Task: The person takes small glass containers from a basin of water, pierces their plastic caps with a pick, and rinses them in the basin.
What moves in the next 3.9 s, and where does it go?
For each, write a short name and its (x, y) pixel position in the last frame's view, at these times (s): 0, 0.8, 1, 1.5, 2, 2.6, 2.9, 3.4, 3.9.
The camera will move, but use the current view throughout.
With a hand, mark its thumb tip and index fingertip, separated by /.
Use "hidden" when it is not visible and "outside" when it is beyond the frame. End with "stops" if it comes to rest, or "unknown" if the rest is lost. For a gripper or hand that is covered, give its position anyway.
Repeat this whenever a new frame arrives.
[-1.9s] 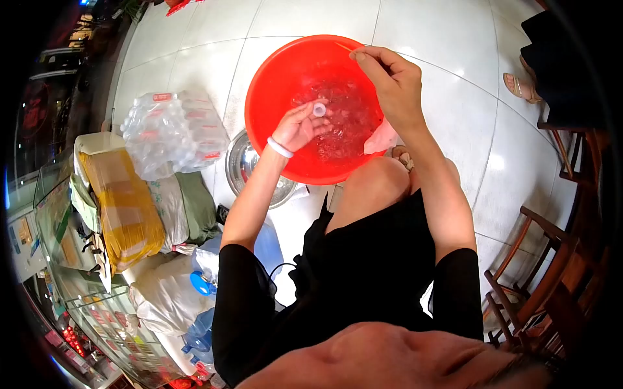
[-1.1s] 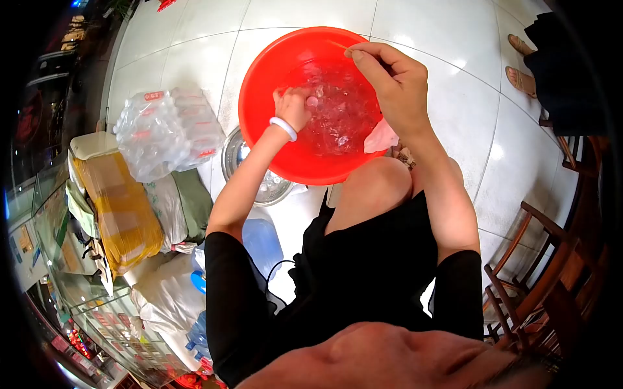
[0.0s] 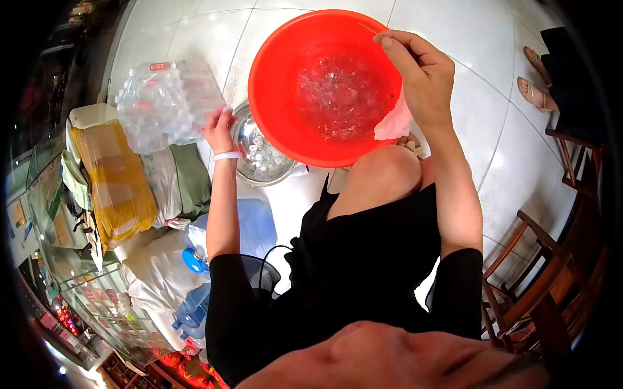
wooden toothpick: (368, 28) (359, 31) (359, 30) (372, 28) (372, 26) (362, 31) (354, 54) (338, 72) (335, 65)
small clear glass container: hidden hidden hidden hidden (322, 108) (339, 92) (330, 81) (322, 79) (323, 83)
left hand: (227, 112)/(226, 108) (242, 103)/(242, 96) (306, 97)/(306, 92) (312, 103)/(312, 99) (322, 114)/(326, 108) (330, 98)/(339, 79) (322, 88)/(334, 72) (318, 93)/(320, 67) (315, 87)/(324, 68)
right hand: (389, 42)/(380, 37) (381, 44)/(372, 39) (380, 47)/(373, 40) (395, 45)/(387, 39) (392, 43)/(387, 38) (380, 42)/(373, 41) (371, 58)/(368, 60) (356, 72)/(347, 68) (354, 66)/(348, 64)

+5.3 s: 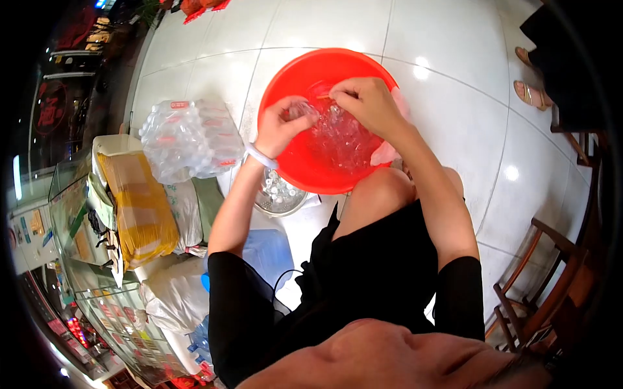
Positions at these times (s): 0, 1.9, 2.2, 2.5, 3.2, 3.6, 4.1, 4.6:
wooden toothpick: (324, 96) (333, 78) (330, 77) (331, 80) (337, 71) (334, 72) (334, 77) (329, 80)
small clear glass container: (299, 112) (313, 139) (318, 135) (322, 130) (337, 117) (321, 125) (297, 137) (286, 145)
left hand: (311, 114)/(310, 104) (313, 145)/(313, 134) (331, 136)/(332, 128) (335, 143)/(335, 133) (330, 139)/(334, 131) (322, 138)/(320, 130) (285, 124)/(318, 131) (272, 129)/(301, 142)
right hand: (338, 96)/(337, 94) (345, 83)/(342, 83) (347, 82)/(345, 81) (346, 86)/(343, 85) (352, 81)/(347, 80) (350, 77)/(347, 76) (346, 81)/(344, 82) (341, 82)/(339, 83)

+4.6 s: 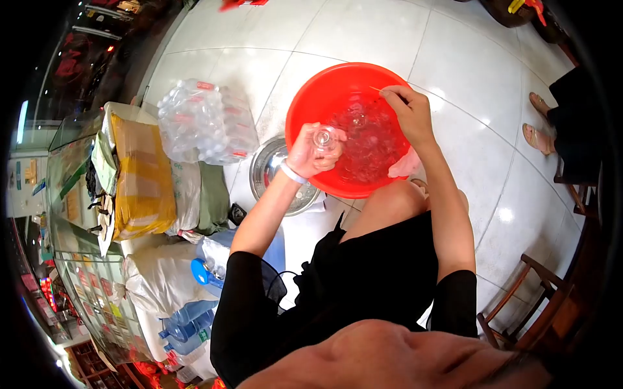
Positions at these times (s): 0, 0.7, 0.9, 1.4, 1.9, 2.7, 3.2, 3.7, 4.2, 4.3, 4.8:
small clear glass container: (324, 139) (283, 186) (295, 200) hidden hidden hidden hidden hidden hidden hidden hidden
small clear glass container: hidden hidden hidden hidden hidden (367, 148) (361, 146) (352, 143) (345, 140) (348, 126) (346, 127)
left hand: (315, 121)/(339, 139) (291, 184)/(281, 184) (302, 201)/(293, 199) (264, 160)/(263, 155) (357, 180)/(358, 176) (361, 146)/(370, 140) (362, 139)/(370, 138) (344, 153)/(341, 146) (350, 147)/(348, 137) (350, 134)/(349, 125) (348, 127)/(352, 123)
right hand: (387, 93)/(384, 94) (385, 97)/(381, 96) (384, 98)/(381, 97) (386, 98)/(382, 95) (390, 97)/(386, 95) (389, 96)/(387, 96) (391, 95)/(387, 94) (395, 96)/(390, 96) (398, 90)/(393, 88) (403, 93)/(398, 94) (398, 89)/(393, 89)

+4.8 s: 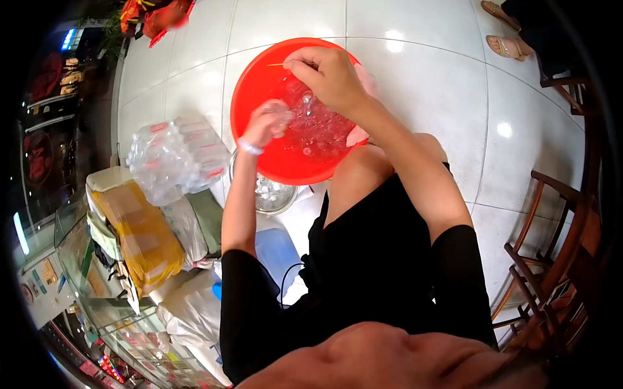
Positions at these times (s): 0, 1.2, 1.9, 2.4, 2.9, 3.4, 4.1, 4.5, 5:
wooden toothpick: (275, 64) (276, 73) (273, 69) (274, 72) (273, 75) (268, 85) (279, 75) stops
small clear glass container: (280, 118) (281, 137) (288, 113) (298, 133) (302, 119) (291, 117) (254, 121) (250, 125) (254, 130)
left hand: (281, 117)/(285, 111) (289, 150)/(285, 136) (299, 117)/(298, 106) (301, 142)/(300, 129) (311, 124)/(307, 114) (303, 125)/(294, 112) (237, 113)/(259, 111) (229, 117)/(259, 116) (237, 116)/(264, 113)
right hand: (293, 64)/(292, 66) (292, 74)/(292, 72) (291, 69)/(291, 68) (290, 74)/(290, 74) (292, 76)/(289, 76) (277, 94)/(280, 89) (292, 75)/(291, 74) stops

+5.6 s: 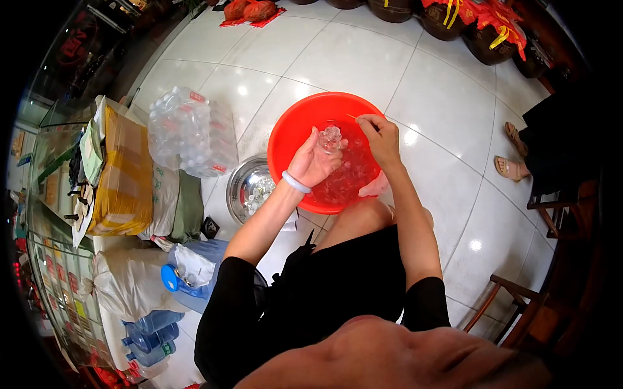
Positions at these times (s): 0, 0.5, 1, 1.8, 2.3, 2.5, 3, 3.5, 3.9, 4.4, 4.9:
wooden toothpick: (352, 117) (352, 117) (352, 117) (352, 119) (352, 119) (351, 119) (350, 118) (346, 120) (346, 124) (344, 126) (347, 119)
small clear glass container: (330, 138) (328, 143) (328, 146) (326, 143) (326, 142) (326, 138) (327, 137) (311, 149) (249, 194) (272, 215) hidden
left hand: (316, 127)/(337, 131) (329, 151)/(331, 134) (337, 157)/(332, 135) (318, 146)/(329, 130) (311, 137)/(337, 133) (312, 134)/(336, 130) (314, 134)/(338, 131) (318, 159)/(312, 138) (250, 189)/(248, 190) (280, 218)/(268, 212) (300, 167)/(303, 159)

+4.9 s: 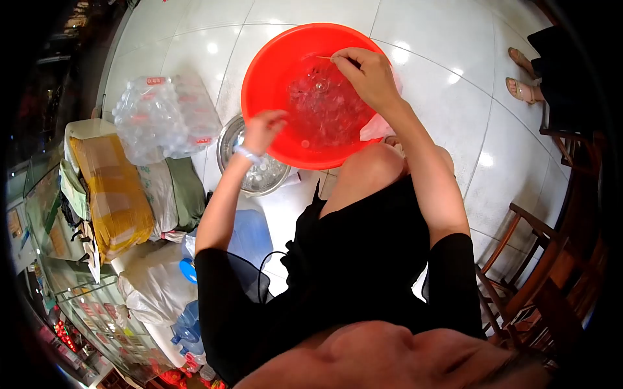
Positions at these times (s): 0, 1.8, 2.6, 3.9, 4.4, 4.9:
wooden toothpick: (323, 56) (329, 51) (322, 57) (295, 72) (311, 58) (289, 80)
small white plastic cap: (306, 144) hidden (232, 148) hidden hidden hidden
left hand: (283, 125)/(284, 114) (319, 107)/(321, 105) (234, 148)/(233, 146) (306, 32)/(306, 26) (311, 21)/(313, 12) (327, 30)/(330, 24)
right hand: (337, 62)/(335, 59) (342, 56)/(342, 54) (336, 60)/(336, 58) (306, 79)/(300, 81) (317, 67)/(308, 66) (301, 84)/(291, 87)

